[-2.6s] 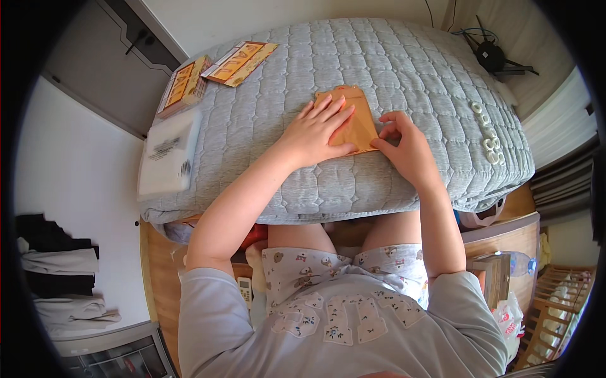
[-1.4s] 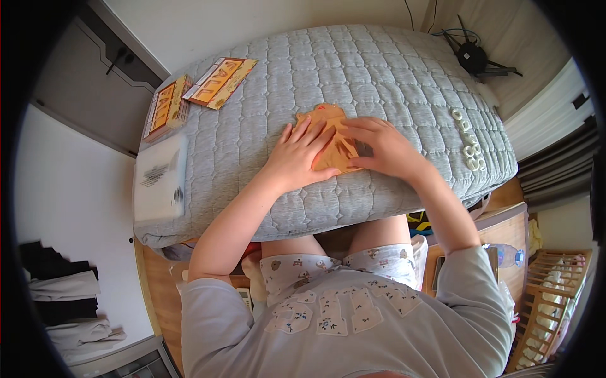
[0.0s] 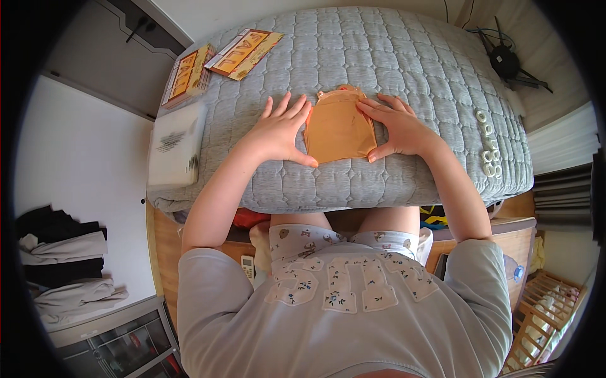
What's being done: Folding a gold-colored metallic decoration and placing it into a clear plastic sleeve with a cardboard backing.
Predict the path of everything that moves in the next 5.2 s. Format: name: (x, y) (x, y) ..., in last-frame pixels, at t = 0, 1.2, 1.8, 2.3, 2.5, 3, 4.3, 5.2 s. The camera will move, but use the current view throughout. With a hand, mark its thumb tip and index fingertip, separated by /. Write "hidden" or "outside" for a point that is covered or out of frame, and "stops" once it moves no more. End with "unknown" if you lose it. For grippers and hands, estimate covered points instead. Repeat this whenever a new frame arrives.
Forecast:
gold foil decoration: (339, 128) (348, 123) (334, 137) (338, 174) (341, 162) (346, 143) (346, 147) (344, 149)
left hand: (311, 167)/(304, 102) (357, 151)/(347, 106) (351, 192)/(350, 159) (323, 197)/(333, 186) (328, 154)/(327, 136) (338, 123)/(350, 106) (343, 138)/(357, 108) (342, 137)/(355, 112)
right hand: (375, 164)/(359, 104) (371, 161)/(359, 101) (368, 177)/(358, 116) (367, 183)/(367, 157) (376, 172)/(378, 169) (366, 135)/(373, 148) (368, 128)/(360, 119) (371, 134)/(365, 126)

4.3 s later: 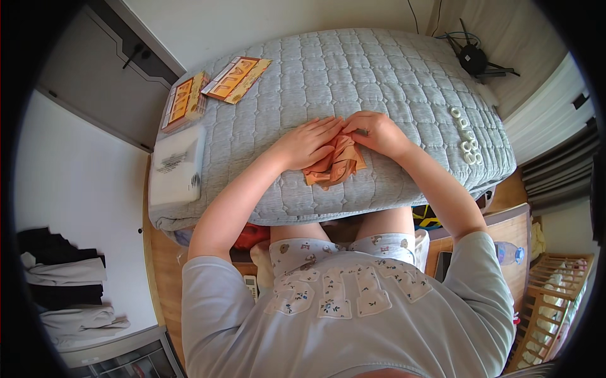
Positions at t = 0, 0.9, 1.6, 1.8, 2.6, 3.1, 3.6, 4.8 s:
left hand: (332, 149)/(341, 121) (331, 148)/(340, 125) (339, 139)/(352, 124) (338, 139)/(351, 125) (338, 140)/(352, 120) (339, 144)/(349, 123) (339, 149)/(351, 127) (334, 130)/(347, 115)
right hand: (353, 137)/(345, 130) (357, 142)/(351, 136) (355, 145)/(351, 139) (354, 144)/(351, 138) (355, 144)/(347, 139) (356, 147)/(351, 142) (358, 160)/(351, 148) (345, 146)/(345, 140)

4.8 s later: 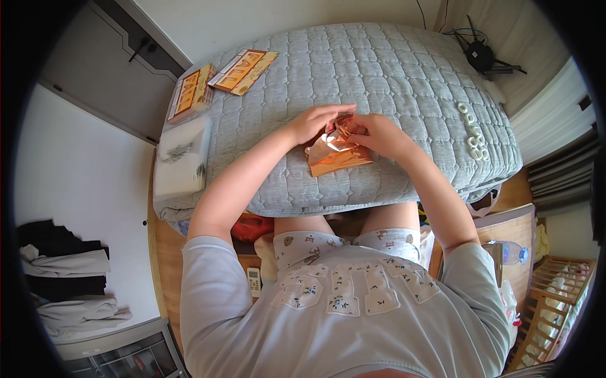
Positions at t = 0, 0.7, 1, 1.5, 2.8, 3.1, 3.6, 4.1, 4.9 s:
gold foil decoration: (337, 148) (346, 153) (353, 155) (349, 158) (357, 151) stops
left hand: (342, 122)/(354, 108) (343, 143)/(355, 116) (344, 141)/(340, 115) (346, 148)/(353, 126) (349, 152)/(353, 126) (349, 148)/(347, 123) (330, 159)/(349, 135) unknown
right hand: (353, 139)/(353, 133) (363, 139)/(359, 130) (362, 147)/(357, 140) (358, 147)/(362, 145) (363, 175)/(357, 165) (366, 165)/(362, 159) (361, 151)/(358, 146) stops

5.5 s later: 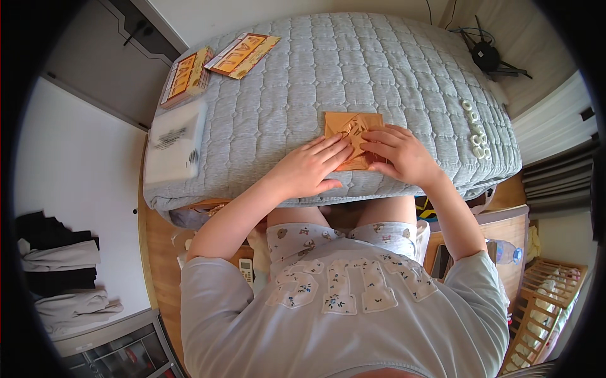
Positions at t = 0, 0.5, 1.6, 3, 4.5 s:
gold foil decoration: (354, 140) (352, 170) (347, 67) (381, 47) (384, 47)
cardboard backing card with FALL print: (242, 55) (242, 55) (241, 54) (349, 122) (333, 110)
left hand: (339, 185)/(348, 148) (326, 193)/(342, 173) (263, 70)/(258, 62) (368, 171)/(363, 144) (246, 212)/(254, 206)
right hand: (371, 169)/(365, 143) (371, 188)/(362, 171) (363, 68)/(358, 65) (395, 53)/(389, 48) (398, 51)/(392, 44)

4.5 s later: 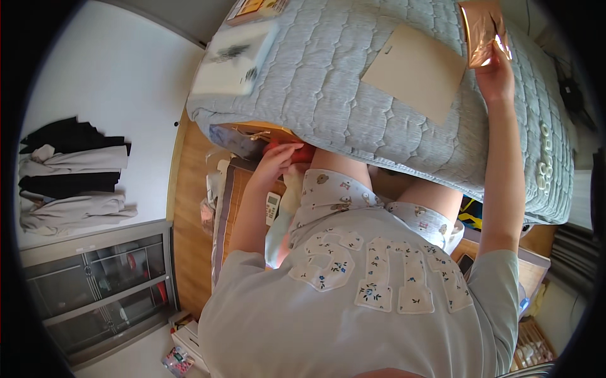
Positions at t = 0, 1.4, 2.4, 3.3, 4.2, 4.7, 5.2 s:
gold foil decoration: (484, 33) (577, 134) (518, 104) (474, 98) (454, 93) (449, 96) (442, 94)
cardboard backing card with FALL print: (417, 72) (417, 72) (450, 92) hidden (447, 93) stops
left hand: (291, 146)/(301, 143) (348, 148)/(356, 140) (408, 128)/(415, 110) unknown
right hand: (497, 43)/(492, 33) (583, 148)/(579, 138) (531, 108)/(520, 97) (487, 94)/(481, 85) (461, 89)/(464, 81) (454, 92)/(466, 65) (449, 102)/(458, 75)

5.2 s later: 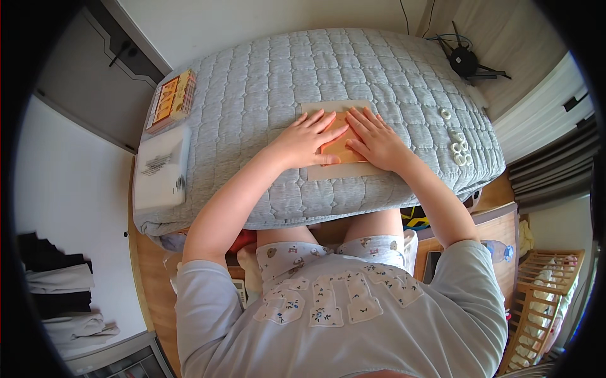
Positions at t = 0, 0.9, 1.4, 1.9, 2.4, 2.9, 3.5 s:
gold foil decoration: (342, 138) (348, 138) (343, 139) (343, 139) (342, 137) (346, 133) (353, 156)
clear plastic sleeve: hidden hidden hidden hidden hidden (166, 165) (198, 153)
left hand: (338, 162)/(344, 125) (330, 172)/(343, 129) (328, 171)/(334, 122) (322, 168)/(321, 145) (196, 153)/(188, 141) (162, 181)/(156, 179) (200, 168)/(199, 165)
right hand: (350, 142)/(351, 113) (347, 137)/(363, 102) (329, 144)/(336, 111) (329, 144)/(338, 113) (329, 143)/(337, 112) (336, 140)/(340, 111) (343, 162)/(345, 131)

